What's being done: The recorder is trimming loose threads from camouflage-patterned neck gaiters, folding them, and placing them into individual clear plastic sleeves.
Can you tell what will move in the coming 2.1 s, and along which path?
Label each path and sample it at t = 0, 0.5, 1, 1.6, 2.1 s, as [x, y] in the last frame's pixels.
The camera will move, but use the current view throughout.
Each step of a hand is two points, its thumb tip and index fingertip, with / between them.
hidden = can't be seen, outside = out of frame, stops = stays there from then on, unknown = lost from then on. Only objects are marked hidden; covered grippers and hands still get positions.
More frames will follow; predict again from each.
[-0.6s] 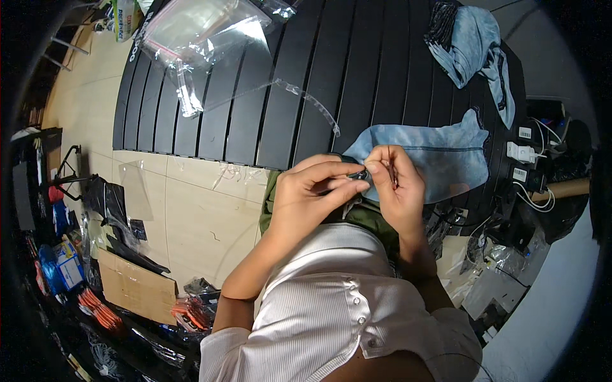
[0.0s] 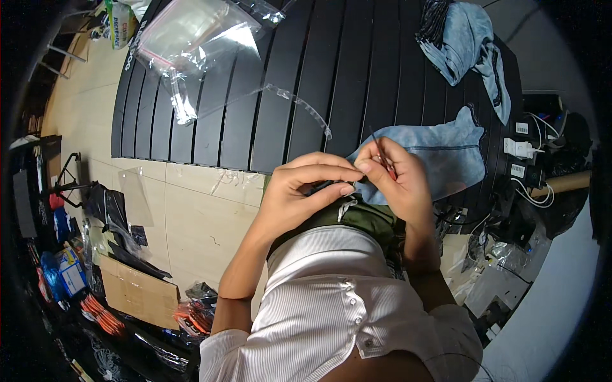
small red thread snips: [384, 159] [382, 183] [373, 177] [373, 176] [383, 169]
left hand: [346, 193]/[353, 176] [347, 190]/[357, 168] [350, 189]/[359, 169] [352, 189]/[363, 166] [338, 181]/[342, 134]
right hand: [361, 161]/[363, 159] [379, 191]/[385, 191] [366, 186]/[374, 190] [365, 186]/[367, 187] [385, 173]/[387, 180]

